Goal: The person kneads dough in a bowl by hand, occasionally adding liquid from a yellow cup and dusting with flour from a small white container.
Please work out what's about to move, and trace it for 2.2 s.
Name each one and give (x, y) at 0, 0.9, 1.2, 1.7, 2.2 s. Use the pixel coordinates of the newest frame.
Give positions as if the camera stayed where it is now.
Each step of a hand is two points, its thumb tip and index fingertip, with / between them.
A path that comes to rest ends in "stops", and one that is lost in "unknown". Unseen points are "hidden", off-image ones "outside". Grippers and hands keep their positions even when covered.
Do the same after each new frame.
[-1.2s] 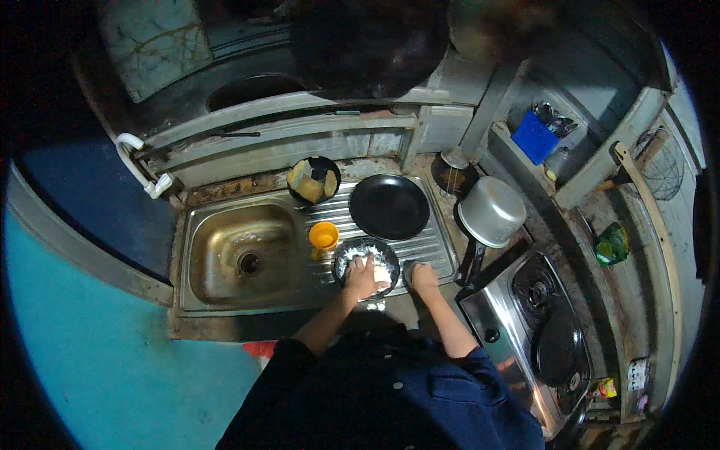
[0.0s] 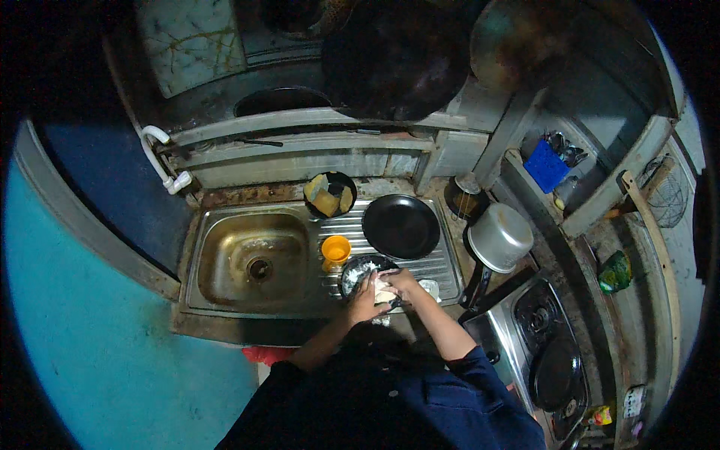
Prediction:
right hand: (379, 278)/(379, 277) (427, 290)/(429, 288) (432, 287)/(433, 287) (434, 289)/(435, 287) (432, 239)/(435, 230)

